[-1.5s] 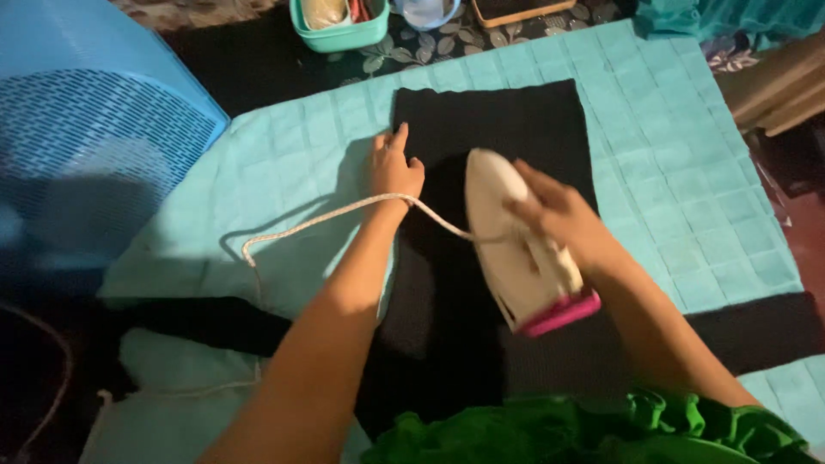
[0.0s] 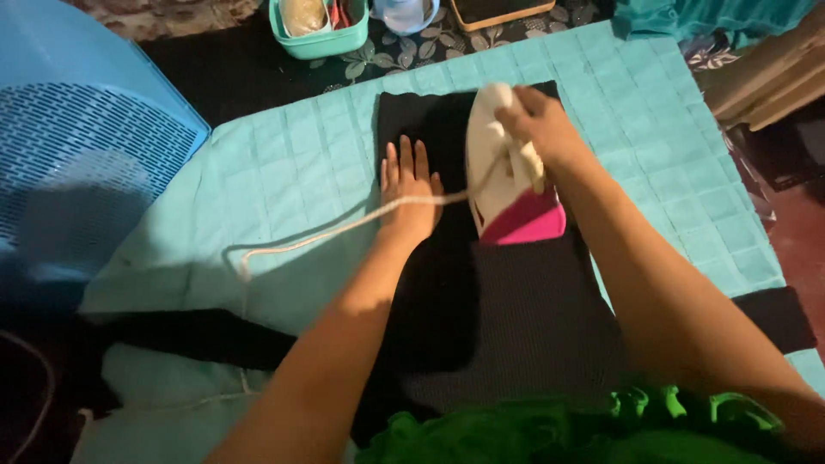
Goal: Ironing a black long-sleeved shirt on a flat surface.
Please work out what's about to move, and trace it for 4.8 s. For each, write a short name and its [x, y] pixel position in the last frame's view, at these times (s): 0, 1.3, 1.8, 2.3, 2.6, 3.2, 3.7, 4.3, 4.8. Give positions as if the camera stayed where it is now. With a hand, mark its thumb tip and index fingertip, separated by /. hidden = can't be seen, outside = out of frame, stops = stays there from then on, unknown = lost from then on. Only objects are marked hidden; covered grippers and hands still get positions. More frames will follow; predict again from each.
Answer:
white and pink clothes iron: [512, 168] [565, 248] [578, 287] [561, 303] [521, 326] [491, 316] [472, 418] [473, 418] [473, 382]
left hand: [436, 172]/[416, 138] [444, 167]/[421, 130] [425, 211]/[379, 179] [417, 326]/[384, 281] [383, 324]/[371, 284] [386, 330]/[388, 300] [380, 343]/[394, 310] [389, 347]/[406, 314] [392, 341]/[416, 316]
right hand: [499, 111]/[500, 98] [566, 200]/[583, 173] [583, 243]/[590, 209] [562, 251]/[574, 215] [522, 278]/[527, 236] [483, 266]/[501, 226] [455, 375]/[468, 320] [456, 395]/[468, 330] [450, 339]/[464, 282]

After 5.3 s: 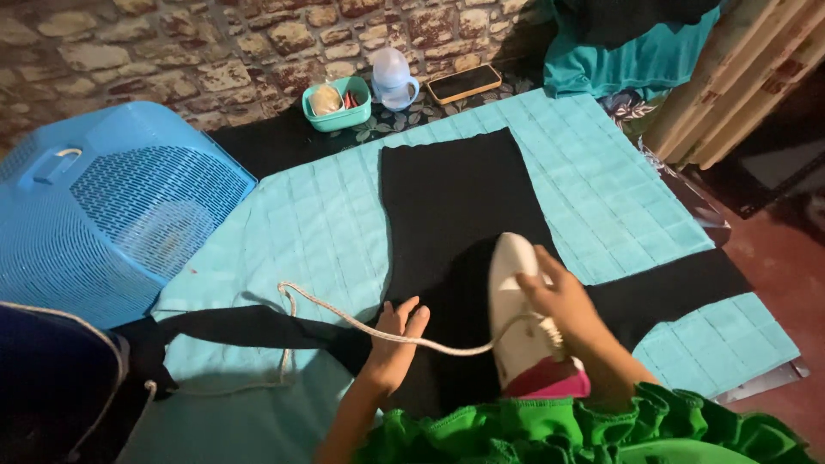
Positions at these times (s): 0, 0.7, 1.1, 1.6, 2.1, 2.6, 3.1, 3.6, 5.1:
white and pink clothes iron: [530, 322] [479, 304] [441, 276] [520, 223] [450, 214] [455, 189] [497, 190] [454, 165] [451, 194]
left hand: [421, 313]/[412, 300] [406, 266]/[411, 253] [386, 244]/[403, 237] [404, 227]/[410, 219] [394, 194]/[398, 188] [396, 185]/[392, 189] [405, 164]/[397, 165] [398, 165]/[387, 159] [393, 167]/[386, 152]
right hand: [521, 276]/[537, 249] [462, 267]/[470, 237] [417, 238]/[429, 212] [510, 180]/[527, 169] [429, 179]/[439, 163] [434, 154]/[440, 143] [487, 151]/[504, 139] [438, 128]/[445, 119] [433, 160]/[438, 146]

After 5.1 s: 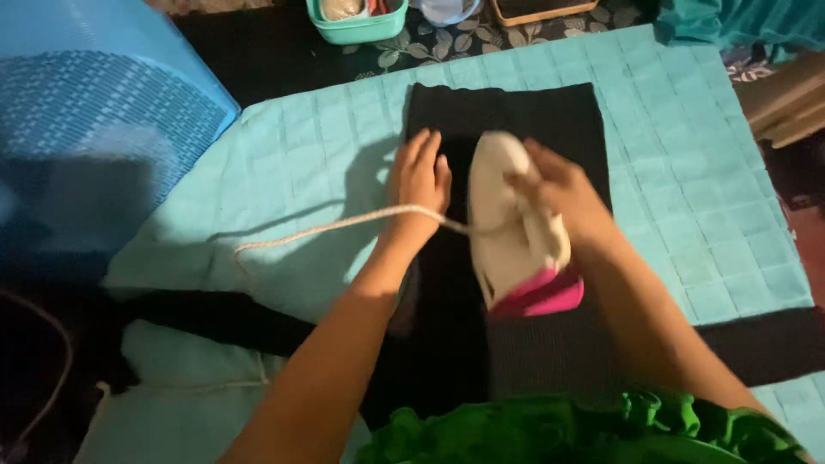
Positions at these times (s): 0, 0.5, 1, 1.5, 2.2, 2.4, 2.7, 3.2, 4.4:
white and pink clothes iron: [518, 228] [508, 180] [524, 255] [520, 181] [529, 195] [528, 203] [520, 277] [471, 173] [563, 212]
left hand: [442, 159]/[436, 133] [454, 201]/[433, 166] [438, 199]/[429, 166] [425, 204]/[424, 170] [430, 200]/[425, 166] [430, 200]/[423, 165] [431, 201]/[423, 164] [418, 196]/[414, 168] [414, 198]/[410, 176]
right hand: [508, 179]/[514, 148] [499, 126]/[508, 107] [513, 210]/[528, 178] [518, 129]/[525, 113] [525, 140]/[527, 121] [524, 148]/[529, 128] [517, 228]/[528, 189] [454, 119]/[462, 102] [550, 159]/[562, 131]

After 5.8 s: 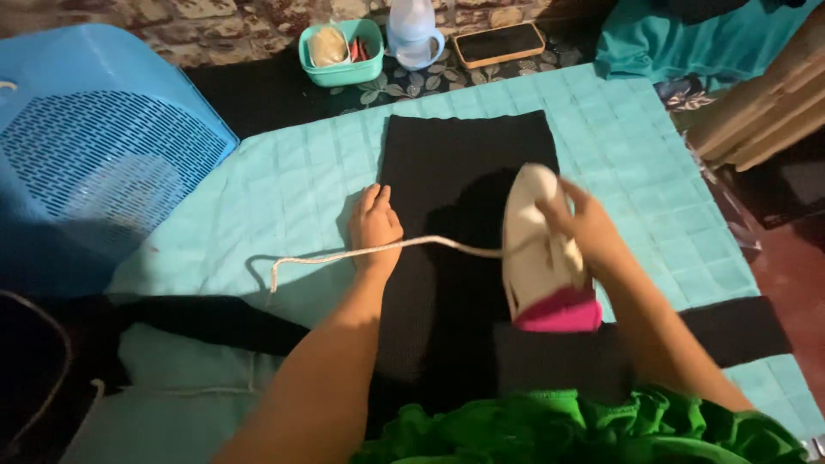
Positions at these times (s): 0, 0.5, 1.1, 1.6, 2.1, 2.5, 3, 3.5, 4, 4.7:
white and pink clothes iron: [545, 251] [537, 207] [509, 292] [443, 209] [436, 317] [440, 360] [507, 350] [569, 251] [556, 286] [520, 229]
left hand: [388, 208]/[385, 186] [389, 205]/[386, 186] [381, 203]/[380, 184] [375, 194]/[346, 163] [388, 321]/[346, 274] [374, 306]/[380, 280] [416, 336]/[416, 303] [432, 271]/[407, 236] [427, 233]/[394, 207] [431, 203]/[410, 174]
right hand: [541, 201]/[556, 181] [534, 153]/[544, 141] [496, 252]/[509, 221] [433, 155]/[446, 136] [419, 273]/[439, 233] [422, 317]/[444, 266] [497, 307]/[513, 261] [569, 201]/[581, 176] [547, 248]/[552, 215] [513, 182]/[518, 157]

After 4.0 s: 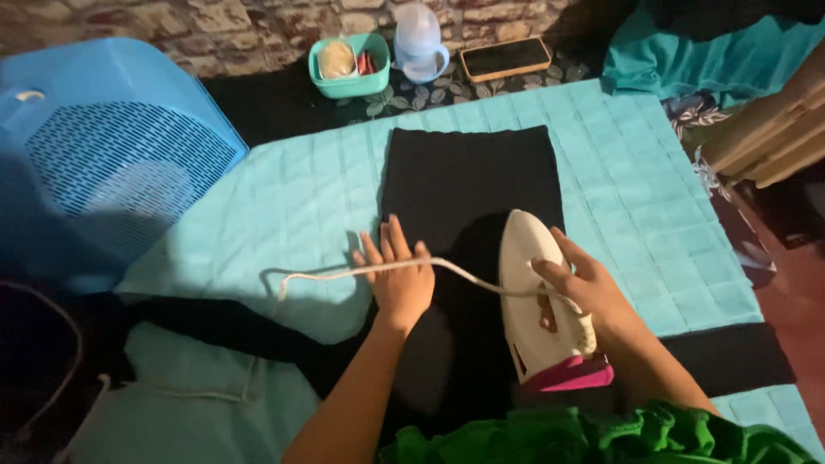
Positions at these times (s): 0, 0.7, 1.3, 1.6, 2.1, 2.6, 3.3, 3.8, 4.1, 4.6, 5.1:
white and pink clothes iron: [547, 303] [514, 245] [487, 219] [478, 228] [449, 237] [444, 255] [461, 211] [477, 218] [476, 205] [494, 217] [517, 245]
left hand: [422, 246]/[390, 218] [427, 216]/[408, 187] [408, 216]/[395, 187] [403, 203]/[389, 186] [391, 201]/[385, 186] [386, 206]/[386, 190] [387, 206]/[392, 193] [397, 207]/[394, 195] stops
right hand: [536, 264]/[545, 232] [507, 197]/[515, 173] [473, 171]/[489, 150] [462, 178]/[467, 164] [427, 193]/[435, 172] [422, 211]/[440, 186] [436, 163]/[435, 157] [457, 172]/[469, 150] [456, 158]/[457, 149] [477, 170]/[490, 150] [502, 200]/[502, 189]

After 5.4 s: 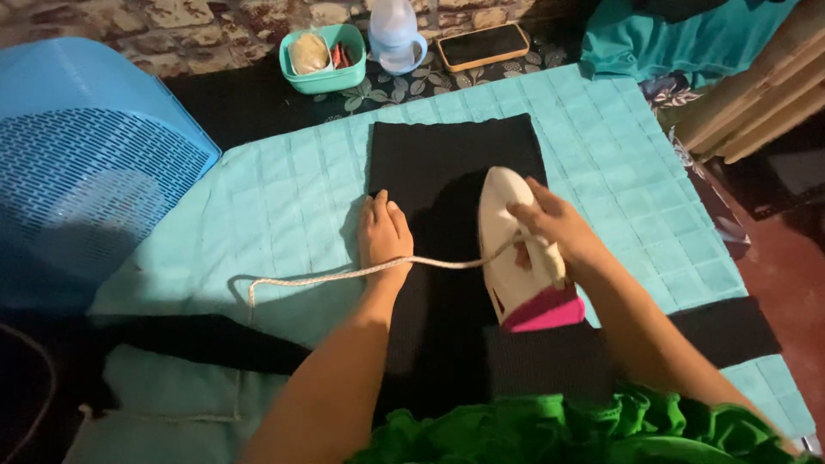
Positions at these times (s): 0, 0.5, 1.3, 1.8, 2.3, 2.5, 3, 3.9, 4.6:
white and pink clothes iron: [523, 253] [512, 181] [521, 186] [550, 277] [531, 184] [542, 215] [549, 264] [544, 289] [564, 275]
right hand: [512, 209]/[523, 184] [502, 132]/[508, 120] [511, 137]/[506, 131] [542, 231]/[543, 205] [523, 130]/[519, 131] [534, 166]/[528, 156] [542, 219]/[543, 195] [539, 244]/[544, 213] [553, 225]/[550, 198]

